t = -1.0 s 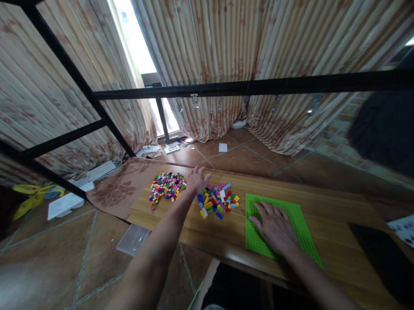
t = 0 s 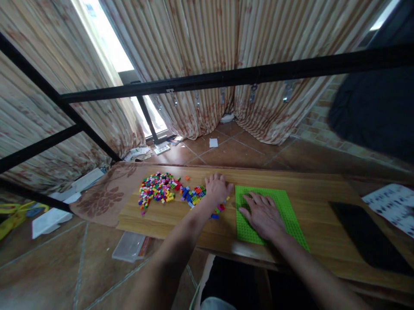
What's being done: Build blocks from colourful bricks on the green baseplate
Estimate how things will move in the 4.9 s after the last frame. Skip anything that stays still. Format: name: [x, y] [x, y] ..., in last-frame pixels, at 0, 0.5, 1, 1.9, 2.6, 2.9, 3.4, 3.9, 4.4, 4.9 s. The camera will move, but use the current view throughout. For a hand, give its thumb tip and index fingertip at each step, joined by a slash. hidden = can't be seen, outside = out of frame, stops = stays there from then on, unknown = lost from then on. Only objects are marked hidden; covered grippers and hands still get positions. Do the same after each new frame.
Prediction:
orange brick: [188, 178] [188, 178] [188, 178] [188, 178] [203, 195] [211, 205] [231, 226] [266, 258] [271, 264] [274, 264]
left hand: [233, 185]/[226, 179] [230, 197]/[227, 194] [188, 190]/[185, 185] [196, 192]/[191, 188] [191, 181]/[193, 180] [194, 186]/[196, 182] [231, 226]/[229, 219] [264, 259]/[261, 250] [275, 267]/[268, 253] [274, 263]/[270, 257]
right hand: [241, 208]/[244, 197] [242, 209]/[244, 198] [242, 209]/[244, 198] [242, 209]/[245, 198] [242, 208]/[244, 198] [241, 208]/[243, 197] [255, 219]/[251, 205] [269, 266]/[262, 251] [275, 274]/[270, 253] [279, 274]/[271, 262]

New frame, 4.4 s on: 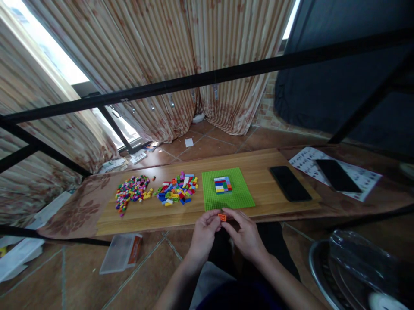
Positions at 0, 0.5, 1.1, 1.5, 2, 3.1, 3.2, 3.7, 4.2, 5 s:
orange brick: [223, 218] [223, 216] [224, 213] [225, 202] [230, 178] [217, 179] stops
left hand: [223, 218]/[222, 212] [221, 214]/[222, 214] [223, 212]/[223, 211] [219, 204]/[219, 201] [213, 189]/[212, 181] [215, 178]/[214, 174] stops
right hand: [225, 223]/[221, 211] [225, 221]/[220, 216] [225, 216]/[220, 211] [227, 206]/[224, 202] [231, 179]/[230, 178] [219, 180]/[216, 179] [219, 180]/[216, 179] [218, 177]/[216, 178] [218, 177]/[216, 178] [220, 173]/[219, 175]

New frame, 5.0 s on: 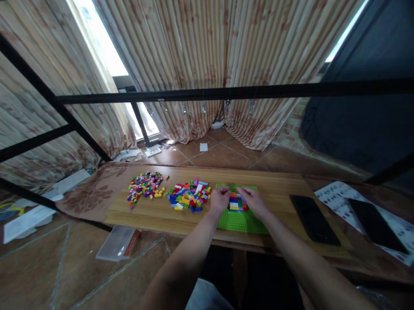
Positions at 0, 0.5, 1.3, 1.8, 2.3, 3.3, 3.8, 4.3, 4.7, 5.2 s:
small purple brick: hidden hidden hidden [202, 216] [205, 217] [197, 214] [191, 212] [195, 209] [194, 208] hidden
yellow brick: hidden hidden hidden [206, 214] [207, 214] [207, 213] [202, 199] hidden hidden hidden
left hand: [229, 192]/[231, 189] [198, 220]/[199, 213] [177, 211]/[178, 205] [205, 217]/[206, 209] [205, 222]/[210, 216] [199, 216]/[199, 213] [194, 210]/[192, 210] [197, 214]/[195, 205] [193, 216]/[195, 208] [178, 212]/[180, 205]
right hand: [237, 188]/[235, 190] [243, 228]/[239, 225] [198, 204]/[200, 203] [209, 214]/[205, 221] [207, 215]/[205, 212] [210, 212]/[207, 211] [201, 202]/[201, 199] [200, 203]/[199, 196] [203, 205]/[200, 197] [198, 213]/[193, 213]

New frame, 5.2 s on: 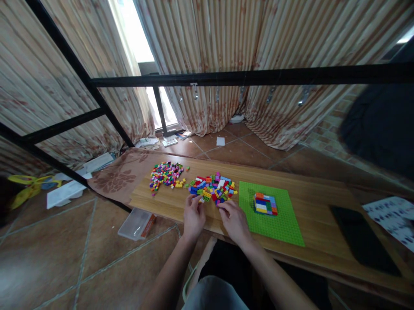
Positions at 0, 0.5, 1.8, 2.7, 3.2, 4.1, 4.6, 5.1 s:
red brick: [214, 197] [214, 197] [214, 197] [237, 197] [270, 193] [267, 195] stops
left hand: [200, 205]/[202, 197] [204, 210]/[208, 208] stops
right hand: [222, 209]/[216, 207] [222, 206]/[219, 202] [217, 198]/[215, 196] [240, 200]/[236, 193] [273, 196]/[267, 192] [271, 189]/[264, 187] [265, 191]/[260, 194] [264, 192]/[260, 195]

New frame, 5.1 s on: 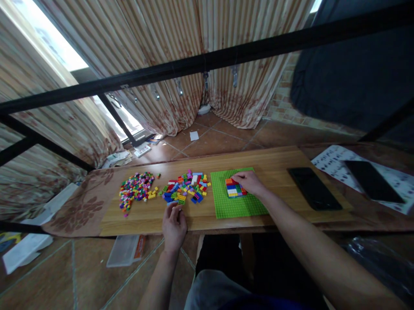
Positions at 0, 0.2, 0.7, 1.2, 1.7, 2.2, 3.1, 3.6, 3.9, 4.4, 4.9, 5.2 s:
lime green brick: hidden hidden hidden hidden hidden hidden [197, 210] [229, 200] [244, 193] [243, 178] stops
right hand: [232, 177]/[230, 180] [232, 177]/[230, 180] [257, 167]/[247, 169] [227, 225]/[221, 226] [203, 213]/[197, 212] [185, 203]/[181, 202] [200, 206]/[193, 205] [226, 206]/[226, 196] [245, 198]/[242, 188] [243, 182]/[240, 176] [240, 185]/[237, 177] [244, 177]/[241, 173]

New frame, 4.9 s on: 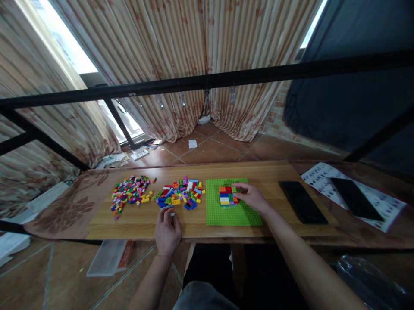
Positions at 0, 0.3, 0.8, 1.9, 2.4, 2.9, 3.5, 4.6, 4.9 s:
narrow yellow brick: hidden hidden hidden hidden hidden [184, 201] [184, 201] [216, 219] [210, 216]
left hand: [175, 216]/[175, 210] [175, 217]/[175, 210] [175, 216]/[175, 210] [174, 217]/[175, 211] [175, 218]/[178, 212] [174, 221]/[181, 213] [173, 221]/[178, 212] [216, 222]/[217, 218] [207, 219]/[210, 216]
right hand: [234, 194]/[231, 186] [238, 186]/[235, 182] [232, 185]/[231, 187] [235, 186]/[234, 186] [207, 213]/[203, 212] [184, 206]/[184, 202] [187, 201]/[186, 203] [222, 221]/[218, 221] [222, 221]/[218, 220]

